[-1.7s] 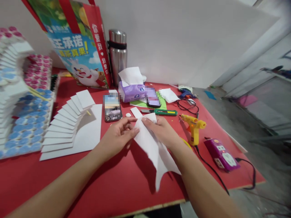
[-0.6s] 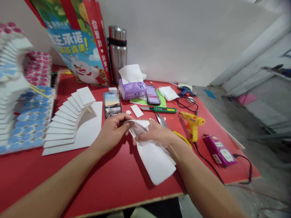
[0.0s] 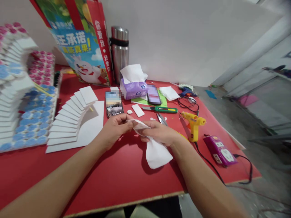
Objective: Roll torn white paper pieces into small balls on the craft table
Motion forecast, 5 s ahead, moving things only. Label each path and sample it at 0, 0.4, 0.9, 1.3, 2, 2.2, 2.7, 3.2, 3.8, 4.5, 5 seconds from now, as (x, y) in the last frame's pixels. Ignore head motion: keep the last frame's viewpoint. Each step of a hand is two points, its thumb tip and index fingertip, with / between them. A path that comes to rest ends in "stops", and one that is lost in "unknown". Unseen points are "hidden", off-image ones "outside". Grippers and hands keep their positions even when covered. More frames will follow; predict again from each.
white tissue sheet: (154, 147) (149, 134) (147, 133) (156, 127) (147, 157) (145, 167) (150, 133) (150, 131) (145, 150) (152, 143) (158, 149)
left hand: (136, 121)/(134, 124) (130, 115)/(130, 117) (130, 114)/(126, 115) (131, 118)/(125, 116) (141, 131)/(136, 131) (140, 128)/(138, 126) (135, 121)/(133, 115) (132, 117)/(129, 117) (133, 124)/(135, 125) (131, 124)/(135, 122) (134, 128)/(138, 131)
right hand: (138, 136)/(141, 135) (141, 137)/(143, 139) (138, 133)/(139, 136) (160, 114)/(155, 120) (154, 109)/(144, 127) (144, 127)/(138, 129) (146, 118)/(147, 119) (149, 125)/(146, 115) (141, 130)/(138, 125) (156, 136)/(146, 128) (134, 138)/(131, 136)

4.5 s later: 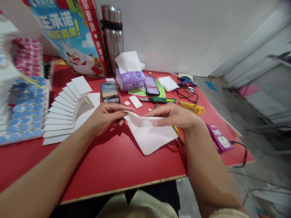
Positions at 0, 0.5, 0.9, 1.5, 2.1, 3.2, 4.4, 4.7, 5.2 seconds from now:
white tissue sheet: (150, 132) (155, 137) (157, 138) (160, 134) (141, 119) (158, 137) (154, 135) (153, 134) (150, 129)
left hand: (128, 114)/(132, 112) (131, 118)/(135, 121) (135, 119)/(135, 120) (133, 120)/(134, 119) (136, 118)/(132, 125) (133, 122)/(129, 126) (134, 118)/(130, 124) (132, 118)/(130, 121) (131, 113)/(132, 119)
right hand: (153, 124)/(144, 117) (131, 127)/(129, 126) (132, 124)/(137, 126) (135, 117)/(139, 121) (136, 121)/(135, 120) (137, 119)/(141, 123) (137, 116)/(140, 123) (135, 114)/(138, 121) (134, 112)/(133, 118)

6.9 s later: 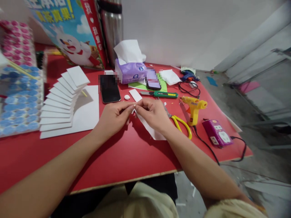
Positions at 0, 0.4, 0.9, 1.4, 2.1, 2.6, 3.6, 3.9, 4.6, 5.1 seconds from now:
white tissue sheet: (151, 128) (150, 132) (149, 129) (150, 129) (149, 132) (152, 131) (157, 126) (153, 126) (149, 126) (148, 128)
left hand: (135, 106)/(139, 108) (135, 108)/(138, 112) (133, 105)/(138, 106) (132, 105)/(136, 109) (131, 111)/(136, 103) (134, 107)/(140, 106) (133, 104)/(137, 104) (134, 104)/(136, 104) (135, 106)/(141, 101) (134, 105)/(140, 104)
right hand: (136, 107)/(135, 112) (136, 108)/(134, 112) (136, 104)/(133, 107) (133, 106)/(137, 110) (134, 105)/(135, 112) (135, 107)/(135, 112) (136, 103)/(134, 104) (134, 104)/(138, 108) stops

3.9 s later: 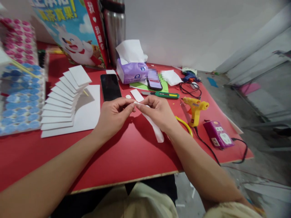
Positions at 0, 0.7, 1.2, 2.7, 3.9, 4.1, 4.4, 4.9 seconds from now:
white tissue sheet: (155, 127) (150, 126) (150, 128) (150, 129) (156, 123) (155, 122) (152, 122) (137, 104)
right hand: (136, 105)/(140, 109) (138, 103)/(139, 108) (137, 105)/(139, 109) (136, 103)/(138, 108) (142, 101)/(135, 107) (140, 102)/(136, 106) (135, 105)/(136, 105) (136, 104)/(139, 110)

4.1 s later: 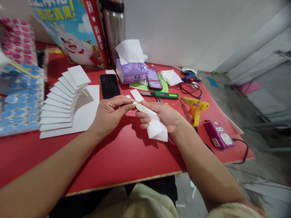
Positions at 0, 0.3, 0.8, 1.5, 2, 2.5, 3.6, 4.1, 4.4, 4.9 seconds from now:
white tissue sheet: (155, 123) (152, 123) (137, 105) (137, 107) (154, 119) (152, 120) (148, 121) (149, 119) (151, 121) (150, 118)
right hand: (140, 102)/(136, 107) (135, 105)/(135, 105) (135, 104)/(138, 110) (137, 106)/(139, 110) (144, 94)/(134, 108) (138, 107)/(133, 103) (139, 104)/(141, 109) (146, 93)/(138, 105) (142, 101)/(135, 108) (136, 105)/(133, 108)

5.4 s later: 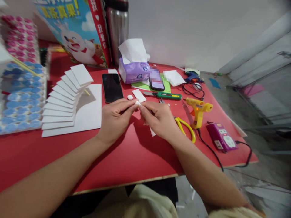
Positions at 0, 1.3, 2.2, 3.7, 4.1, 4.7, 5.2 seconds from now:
white tissue sheet: (138, 105) (150, 117) (140, 104) (151, 115) (150, 112) (153, 118) (153, 120)
right hand: (139, 106)/(141, 119) (142, 103)/(140, 108) (140, 105)/(140, 111) (146, 95)/(136, 110) (143, 103)/(144, 110) (144, 101)/(138, 111) (139, 106)/(143, 113)

